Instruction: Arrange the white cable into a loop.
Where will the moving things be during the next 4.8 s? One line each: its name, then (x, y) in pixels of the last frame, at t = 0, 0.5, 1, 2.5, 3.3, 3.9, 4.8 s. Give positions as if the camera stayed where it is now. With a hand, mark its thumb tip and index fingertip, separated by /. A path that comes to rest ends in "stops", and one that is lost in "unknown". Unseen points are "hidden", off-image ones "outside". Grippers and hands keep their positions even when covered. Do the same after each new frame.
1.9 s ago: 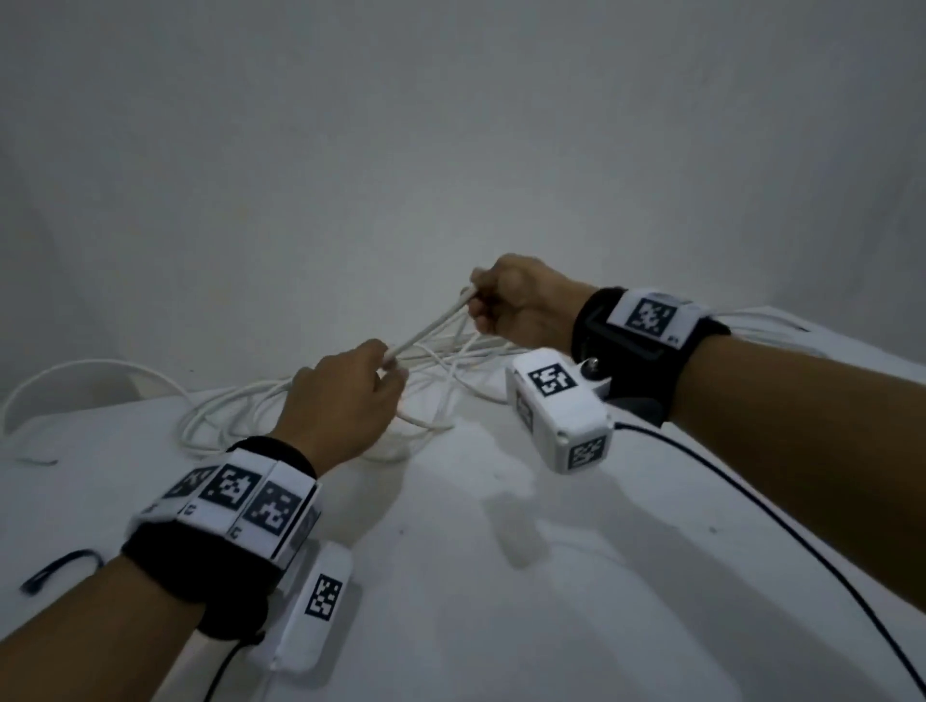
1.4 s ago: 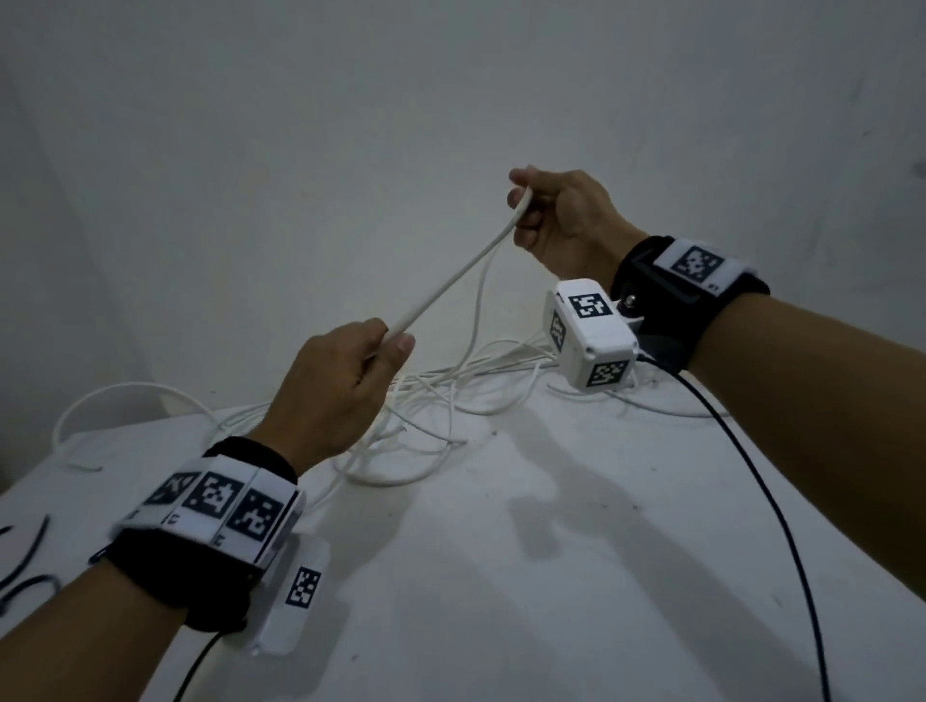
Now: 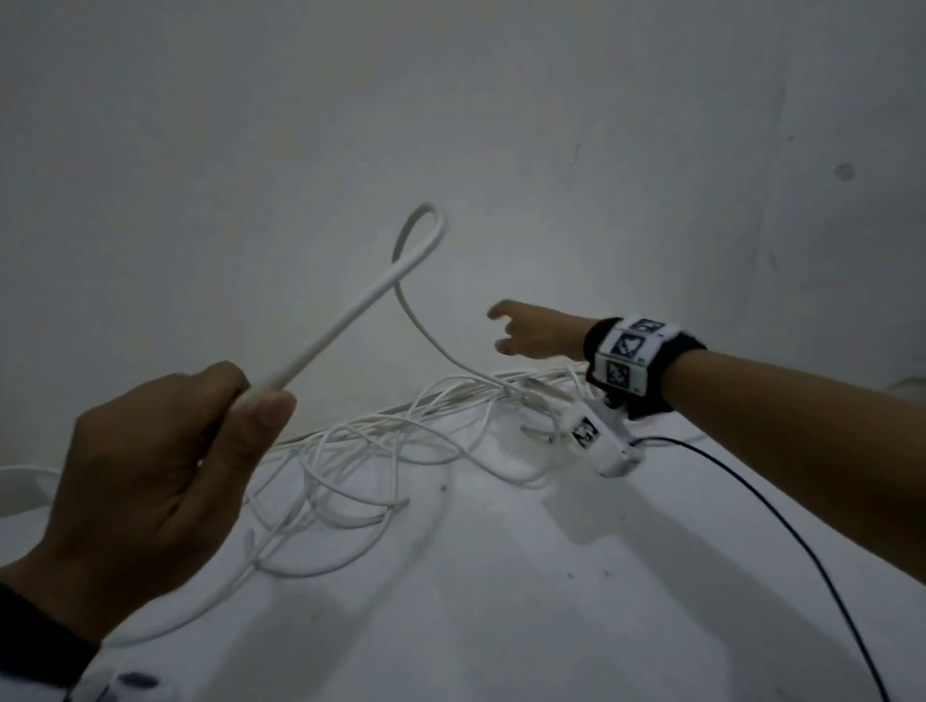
thick white cable: hidden hidden hidden outside outside (519, 565) (421, 515)

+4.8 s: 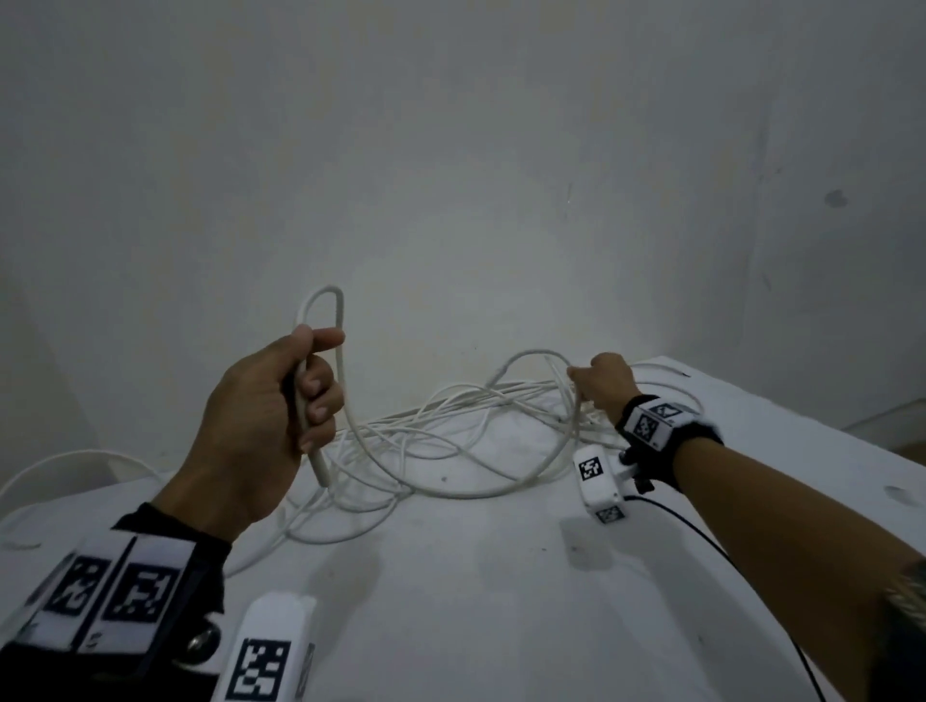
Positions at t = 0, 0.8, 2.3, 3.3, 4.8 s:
thick white cable: (420, 489) (487, 635) (459, 393) (414, 392) outside
left hand: (304, 328)/(341, 339) (477, 451)/(504, 489) (356, 396)/(381, 433) (305, 355)/(343, 373) (409, 503)/(428, 545)
right hand: (568, 373)/(580, 386) (510, 366)/(543, 365) (520, 430)/(514, 471) outside (437, 490)/(452, 482)

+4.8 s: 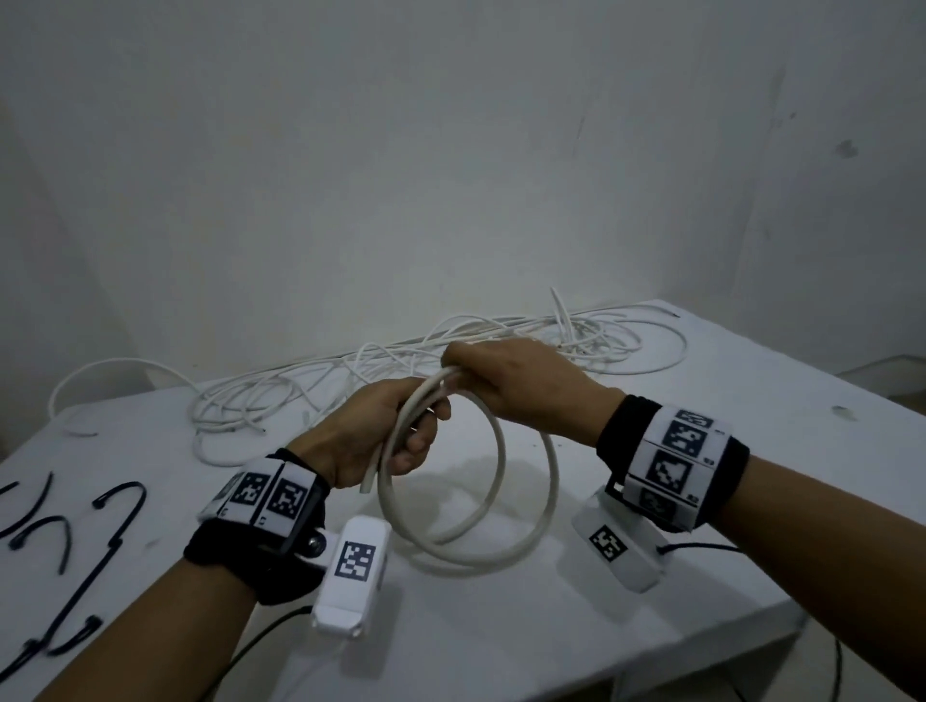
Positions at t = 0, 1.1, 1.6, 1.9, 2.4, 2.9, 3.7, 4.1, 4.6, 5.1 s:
thick white cable: (470, 557) (433, 558) (435, 571) (438, 547) (412, 549) (408, 521) (404, 545) (399, 547) (401, 557) (401, 543)
left hand: (426, 386)/(441, 415) (389, 377)/(389, 414) (353, 368)/(374, 404) (330, 379)/(377, 396) (325, 372)/(324, 409) (316, 361)/(321, 396) (323, 365)/(326, 397) (318, 377)/(325, 410) (319, 375)/(324, 406) (331, 363)/(336, 402)
right hand: (450, 372)/(461, 370) (438, 377)/(463, 406) (434, 360)/(433, 393) (456, 347)/(452, 378) (476, 387)/(441, 407) (487, 384)/(438, 405) (479, 370)/(418, 444) (477, 394)/(434, 441) (451, 458)/(433, 462) (436, 416)/(440, 444)

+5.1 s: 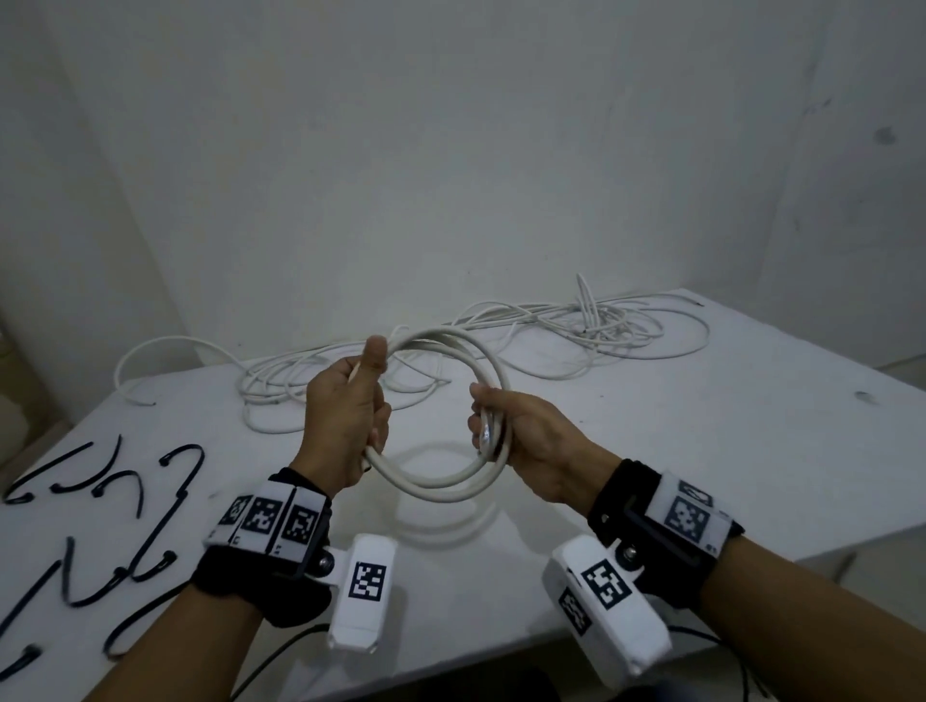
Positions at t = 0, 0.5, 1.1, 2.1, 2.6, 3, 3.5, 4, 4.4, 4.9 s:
thick white cable: (438, 494) (441, 496) (423, 505) (439, 494) (438, 504) (445, 510) (421, 560) (366, 598) (330, 611) (83, 695)
left hand: (379, 333)/(382, 369) (378, 362)/(395, 410) (357, 354)/(363, 397) (352, 400)/(387, 405) (396, 430)/(391, 424) (372, 422)/(407, 425) (347, 411)/(366, 453) (312, 427)/(322, 466) (288, 430)/(300, 455) (73, 458)/(84, 498)
right hand: (470, 385)/(473, 409) (480, 390)/(503, 405) (456, 408)/(463, 424) (473, 396)/(512, 402) (476, 397)/(512, 402) (480, 411)/(510, 415) (422, 393)/(429, 402) (351, 421)/(366, 438) (305, 429)/(324, 442) (168, 448)/(159, 469)

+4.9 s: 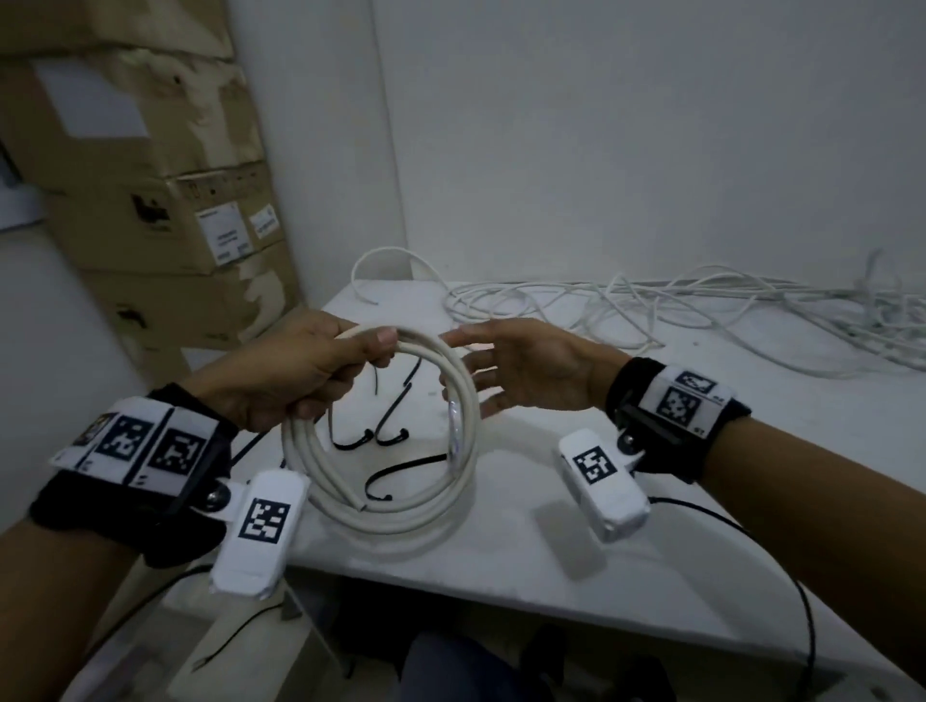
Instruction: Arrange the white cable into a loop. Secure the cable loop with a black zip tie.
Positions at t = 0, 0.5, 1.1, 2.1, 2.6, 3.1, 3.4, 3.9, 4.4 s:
thick white cable: (388, 521) (361, 537) (563, 502) (673, 564) (689, 560) (683, 550) (706, 553) (713, 551) (718, 551)
black zip tie: (398, 468) (431, 448) (710, 501) (647, 339) (667, 344) (702, 406) (731, 390) (740, 384) (741, 383)
left hand: (403, 327)/(391, 365) (381, 322)/(383, 380) (602, 316)/(588, 365) (687, 341)/(679, 390) (691, 351)/(688, 388) (697, 345)/(692, 359) (713, 346)/(723, 347) (713, 351)/(724, 359) (711, 354)/(724, 363)
right hand: (453, 340)/(435, 357) (508, 435)/(510, 438) (749, 435)/(792, 468) (730, 417)/(723, 426) (766, 412)/(749, 437) (759, 404)/(763, 375) (762, 349)/(769, 335) (765, 344)/(778, 328) (764, 345)/(770, 334)

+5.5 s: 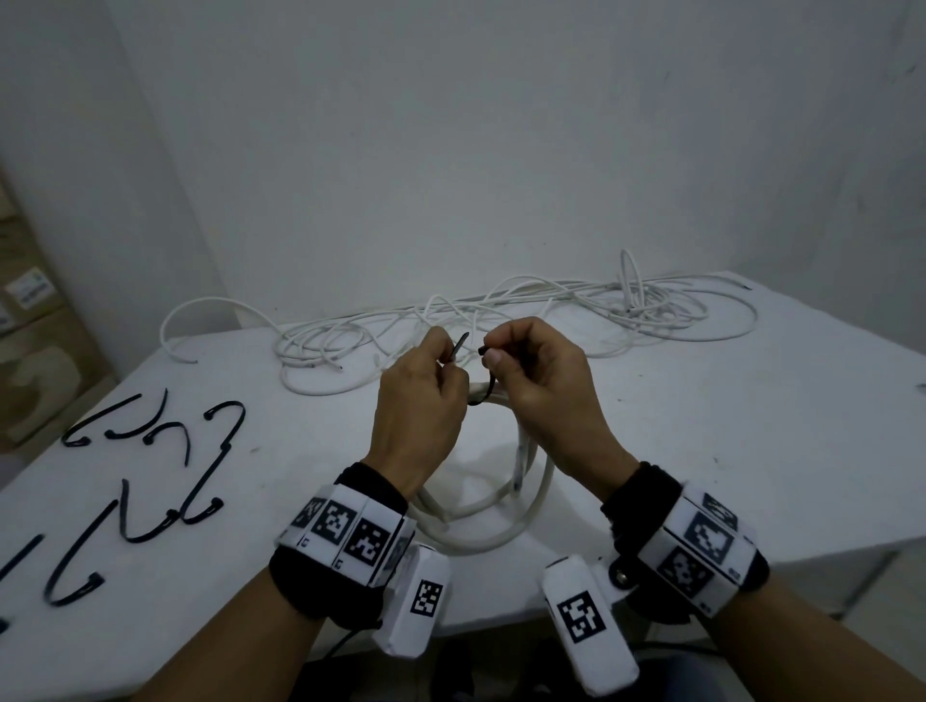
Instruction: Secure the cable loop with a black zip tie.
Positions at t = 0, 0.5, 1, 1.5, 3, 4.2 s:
thick white cable: (480, 540) (480, 540) (485, 540) (479, 542) (474, 509) (622, 425)
black zip tie: (489, 388) (486, 388) (492, 387) (476, 378) (429, 315) (558, 394)
left hand: (447, 364)/(452, 370) (447, 370)/(451, 375) (456, 367)/(464, 371) (475, 369)/(483, 355) (448, 323)/(437, 358) (519, 318)/(524, 316)
right hand: (487, 355)/(485, 346) (484, 351)/(481, 344) (484, 353)/(480, 346) (473, 342)/(482, 352) (485, 340)/(488, 327) (596, 325)/(595, 332)

